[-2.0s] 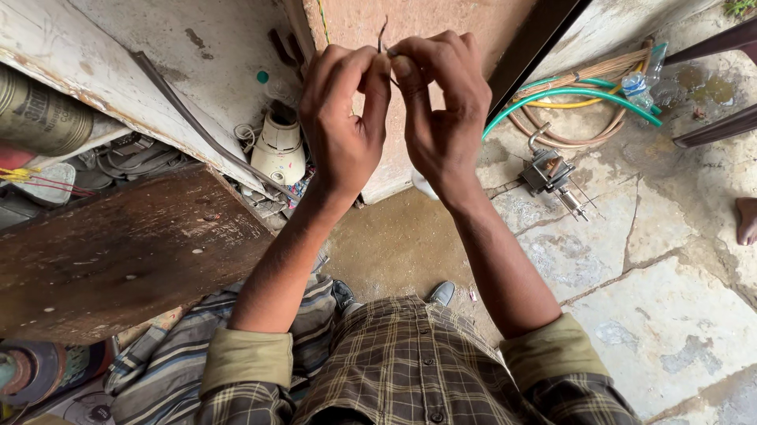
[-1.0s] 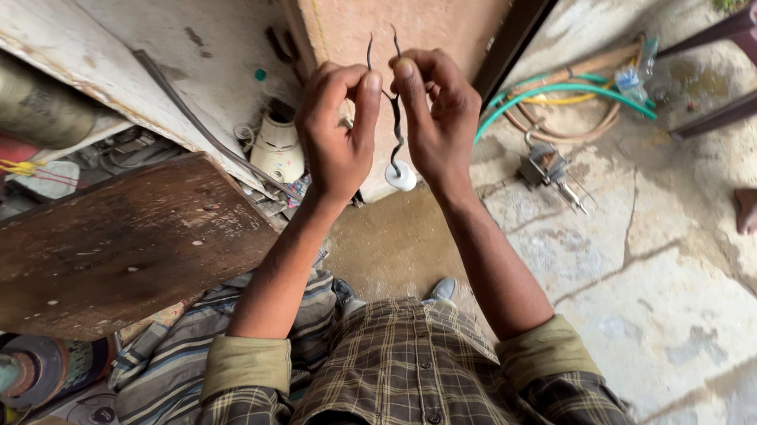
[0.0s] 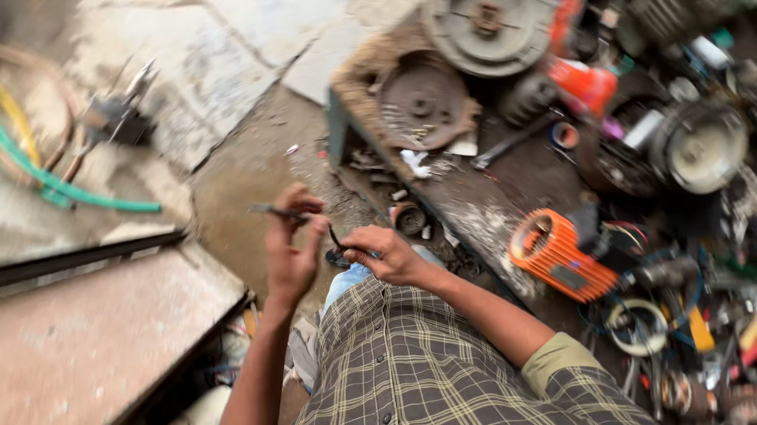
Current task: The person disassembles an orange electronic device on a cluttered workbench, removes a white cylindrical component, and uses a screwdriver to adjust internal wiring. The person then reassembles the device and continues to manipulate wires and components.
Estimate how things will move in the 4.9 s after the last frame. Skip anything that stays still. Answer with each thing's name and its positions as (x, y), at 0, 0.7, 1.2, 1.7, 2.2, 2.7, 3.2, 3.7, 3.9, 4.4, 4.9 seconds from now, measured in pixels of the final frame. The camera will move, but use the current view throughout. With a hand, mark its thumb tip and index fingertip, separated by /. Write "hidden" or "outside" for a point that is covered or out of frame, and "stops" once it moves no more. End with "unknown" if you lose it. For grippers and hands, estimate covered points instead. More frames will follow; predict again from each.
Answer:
short black cord with white plug: (324, 224) (582, 192) hidden hidden hidden hidden hidden hidden hidden hidden hidden
orange finned motor housing with black terminal box: (570, 253) (570, 253) (570, 253) (577, 263) (542, 285) (550, 275) (592, 283) (598, 282) (596, 264) (558, 260) (550, 248)
left hand: (319, 221)/(307, 196) (624, 127)/(608, 155) unknown
right hand: (347, 260)/(341, 250) (569, 354)/(563, 330) (636, 329)/(632, 318) (582, 288)/(589, 278) (525, 330)/(546, 307) (549, 338)/(554, 319) (609, 324)/(615, 290) (590, 314)/(610, 289) (585, 300)/(594, 288) (594, 256)/(580, 250) (564, 270)/(600, 230)

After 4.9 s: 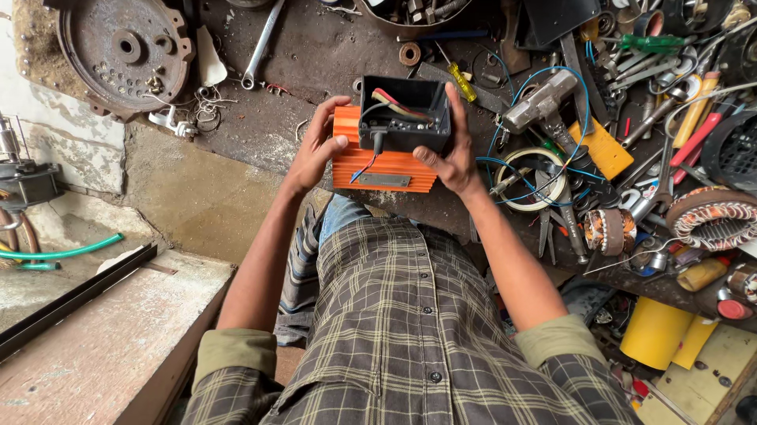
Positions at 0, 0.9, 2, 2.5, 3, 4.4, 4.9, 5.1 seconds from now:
orange finned motor housing with black terminal box: (389, 142) (393, 170) (447, 159) (449, 165) stops
left hand: (344, 146)/(343, 99) (346, 160)/(338, 137) (407, 235)/(394, 188) (397, 234)/(394, 193) (403, 240)/(395, 193) (402, 239)/(391, 194) (389, 231)/(389, 193) (390, 231)/(390, 193)
right hand: (417, 159)/(450, 86) (433, 165)/(446, 135) (460, 230)/(513, 150) (474, 238)/(533, 149) (474, 237)/(527, 150) (475, 233)/(533, 147) stops

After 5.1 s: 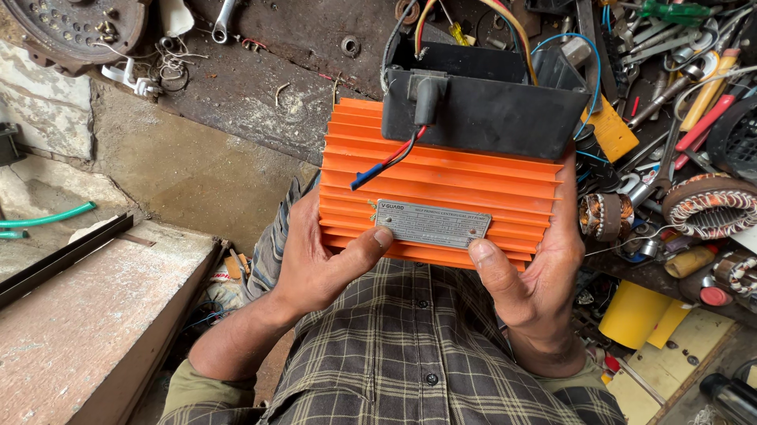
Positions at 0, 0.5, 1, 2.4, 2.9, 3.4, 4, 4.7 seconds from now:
left hand: (382, 234)/(383, 188) (364, 236)/(380, 195) (362, 235)/(381, 198) (380, 236)/(387, 190) (397, 241)/(390, 191) (400, 239)/(390, 192) stops

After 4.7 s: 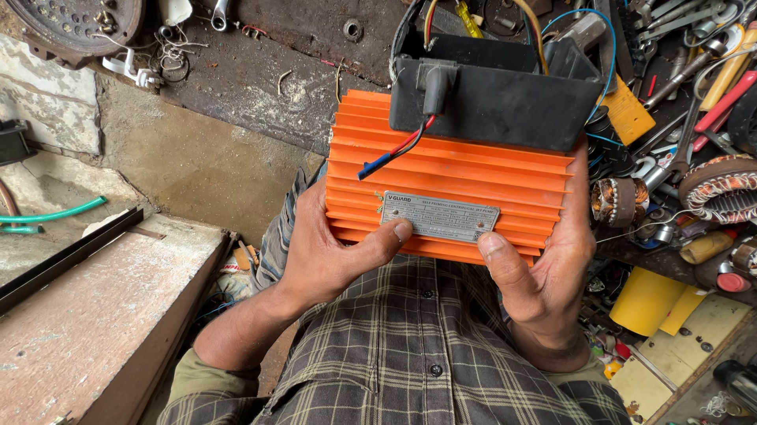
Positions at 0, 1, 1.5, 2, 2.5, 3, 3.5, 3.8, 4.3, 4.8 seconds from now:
left hand: (403, 228)/(393, 182) (406, 228)/(396, 182) (385, 216)/(392, 187) (367, 221)/(386, 189) (368, 223)/(386, 192) stops
right hand: (494, 239)/(562, 134) (480, 235)/(560, 129) (498, 239)/(567, 135) (507, 237)/(568, 138) (507, 236)/(569, 138) (504, 236)/(564, 138) (503, 234)/(565, 124) (501, 235)/(567, 122) (492, 235)/(556, 122) (491, 233)/(551, 120)

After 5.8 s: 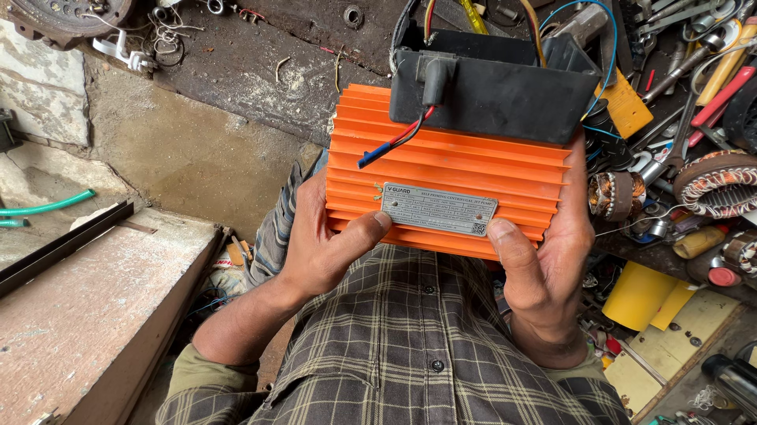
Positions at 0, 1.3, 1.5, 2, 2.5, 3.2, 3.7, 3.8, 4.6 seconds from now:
orange finned motor housing with black terminal box: (455, 143) (447, 141) (447, 141) (448, 141) (449, 139) (442, 137) (442, 137) (444, 138) (478, 161)
left hand: (379, 220)/(388, 174) (375, 213)/(381, 174) (377, 212)/(384, 177) (380, 212)/(387, 175) (381, 210)/(387, 174) (364, 214)/(376, 183) (362, 210)/(376, 179) (363, 211)/(376, 181) (380, 207)/(395, 184)
right hand: (504, 229)/(564, 123) (493, 219)/(547, 120) (494, 218)/(547, 118) (495, 217)/(548, 118) (497, 215)/(549, 117) (493, 212)/(541, 113) (490, 209)/(539, 115) (491, 211)/(540, 117) (504, 236)/(565, 161)

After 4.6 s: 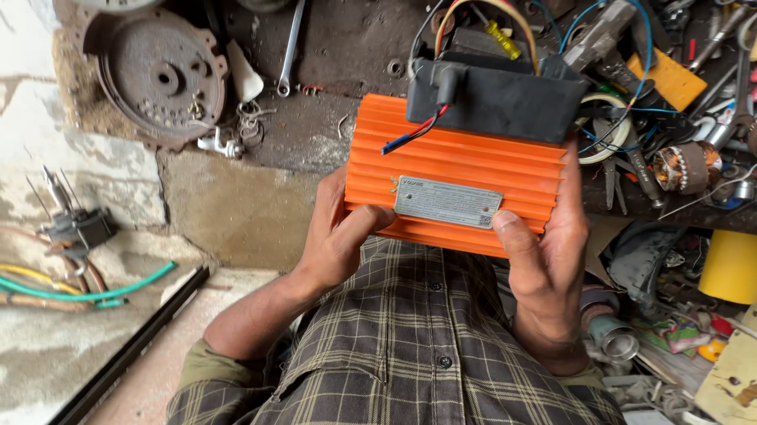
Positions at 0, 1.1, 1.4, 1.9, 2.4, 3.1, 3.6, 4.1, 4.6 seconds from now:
right hand: (504, 217)/(557, 130) (509, 224)/(567, 143) (507, 227)/(566, 145) (505, 226)/(570, 149) (506, 226)/(569, 149) (505, 226)/(569, 147) (504, 230)/(572, 151) (502, 232)/(574, 154) (503, 235)/(582, 155)

